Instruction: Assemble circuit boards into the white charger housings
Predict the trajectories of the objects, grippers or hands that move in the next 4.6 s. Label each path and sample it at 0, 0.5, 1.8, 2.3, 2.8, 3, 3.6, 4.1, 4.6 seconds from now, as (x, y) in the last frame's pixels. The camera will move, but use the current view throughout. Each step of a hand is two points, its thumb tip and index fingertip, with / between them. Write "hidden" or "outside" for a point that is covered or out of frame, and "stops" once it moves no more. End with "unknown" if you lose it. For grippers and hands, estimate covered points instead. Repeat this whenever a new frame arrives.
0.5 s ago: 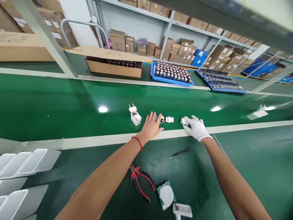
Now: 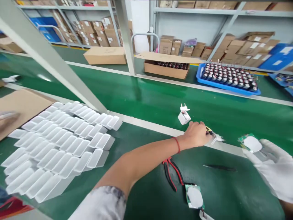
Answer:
circuit board with plug cap: (218, 145) (196, 158) (142, 178) (135, 179) (136, 179) (135, 181) (136, 180) (136, 169) (143, 173)
circuit board with plug cap: (210, 134) (144, 140) (141, 142) stops
white charger housing: (106, 142) (106, 142) (140, 170) (135, 172) (136, 174) (136, 175) (136, 174) (135, 170) (139, 175)
left hand: (211, 136)/(201, 129) (141, 158)/(138, 143) (137, 195)/(142, 169) (137, 184)/(136, 164) (137, 183)/(137, 166) (137, 182)/(138, 166) (137, 182)/(139, 166) (139, 184)/(136, 161) (136, 188)/(143, 164)

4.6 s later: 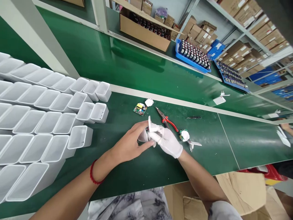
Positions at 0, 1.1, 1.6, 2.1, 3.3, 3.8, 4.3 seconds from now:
circuit board with plug cap: (150, 131) (148, 135) (167, 130) (152, 139) hidden hidden hidden
white charger housing: (146, 134) (147, 140) (153, 141) (145, 141) (164, 107) (160, 81) (197, 94)
left hand: (152, 140)/(152, 123) (146, 135)/(148, 139) (139, 124)/(142, 128) (140, 138)/(151, 130) (133, 122)/(138, 114) (133, 123)/(136, 115) (125, 118)/(127, 118)
right hand: (150, 132)/(147, 137) (151, 142)/(148, 132) (159, 143)/(157, 135) (161, 141)/(158, 132) (167, 109)/(171, 98) (163, 84)/(171, 76) (131, 108)/(144, 98)

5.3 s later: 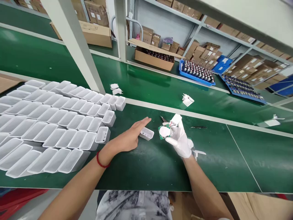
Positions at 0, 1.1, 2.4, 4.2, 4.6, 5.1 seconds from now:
circuit board with plug cap: (165, 131) (154, 135) (152, 136) (150, 135) (152, 133) hidden
white charger housing: (146, 133) (150, 139) (151, 143) (162, 141) (158, 139) (162, 141)
circuit board with plug cap: (114, 87) (114, 87) (114, 87) hidden (176, 119) (176, 119)
left hand: (139, 139)/(149, 121) (152, 142)/(153, 127) (150, 143)/(152, 129) (148, 136)/(146, 137) (150, 136)/(147, 139) (139, 130)/(143, 128)
right hand: (166, 139)/(173, 118) (155, 144)/(158, 126) (154, 144)/(155, 127) unknown

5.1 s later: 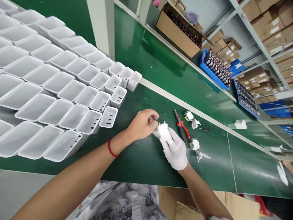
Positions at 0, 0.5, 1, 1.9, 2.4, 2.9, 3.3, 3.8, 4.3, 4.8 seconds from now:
white charger housing: (162, 133) (164, 130) (167, 132) (178, 91) (241, 103) stops
circuit board with plug cap: (189, 116) (189, 116) (189, 116) (189, 116) (189, 116) (199, 116) (206, 139) (186, 132) (180, 134) (174, 131)
white charger housing: (134, 80) (134, 80) (134, 80) (134, 80) (134, 80) (134, 78) (146, 101) (158, 125) (160, 133) (161, 131)
left hand: (153, 121)/(158, 120) (160, 133)/(161, 134) (162, 132)/(161, 133) (153, 119)/(160, 119) (148, 115)/(150, 103) (143, 98)/(143, 83) (154, 105)/(151, 105) (159, 135)/(161, 122) (163, 142)/(165, 127) (161, 138)/(165, 123)
right hand: (163, 139)/(161, 129) (166, 131)/(162, 122) (181, 129)/(171, 119) (182, 93)/(179, 91) (189, 96)/(194, 92) (193, 119)/(197, 112) (204, 147)/(202, 125) (184, 141)/(188, 121) (176, 141)/(183, 127) (171, 139)/(176, 125)

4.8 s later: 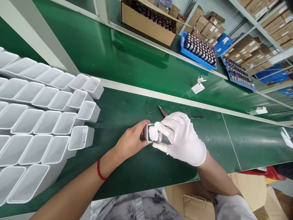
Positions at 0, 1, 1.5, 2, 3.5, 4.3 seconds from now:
left hand: (149, 140)/(149, 124) (145, 140)/(150, 126) (151, 140)/(148, 126) (145, 138)/(148, 125) (145, 129)/(148, 123) (145, 128)/(148, 127)
right hand: (155, 141)/(156, 126) (152, 140)/(154, 131) (150, 143)/(151, 126) (147, 135)/(147, 124) (155, 130)/(154, 123) (148, 130)/(146, 121)

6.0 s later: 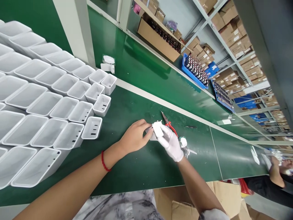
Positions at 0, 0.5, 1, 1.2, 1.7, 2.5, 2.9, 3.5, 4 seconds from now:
white charger housing: (156, 131) (167, 118) (166, 104) (168, 97) (177, 99) stops
circuit board with plug cap: (108, 61) (108, 61) (108, 61) (108, 61) (108, 61) (173, 106) (175, 123) (174, 123) (180, 121)
white charger housing: (102, 105) (102, 105) (102, 105) (102, 105) (102, 105) (102, 105) (107, 101) (156, 152) (152, 125)
left hand: (152, 129)/(153, 129) (148, 123)/(150, 127) (145, 122)/(147, 119) (143, 120)/(144, 111) (141, 122)/(139, 114) (134, 115)/(136, 104) (109, 106)/(104, 105) (146, 148)/(158, 129) (151, 133)/(158, 128)
right hand: (157, 138)/(156, 124) (174, 111)/(168, 108) (171, 94)/(167, 91) (169, 89)/(170, 86) (153, 83)/(160, 73) (161, 111)/(160, 103) (161, 127)/(164, 114) (163, 128)/(165, 115) (164, 128)/(171, 113)

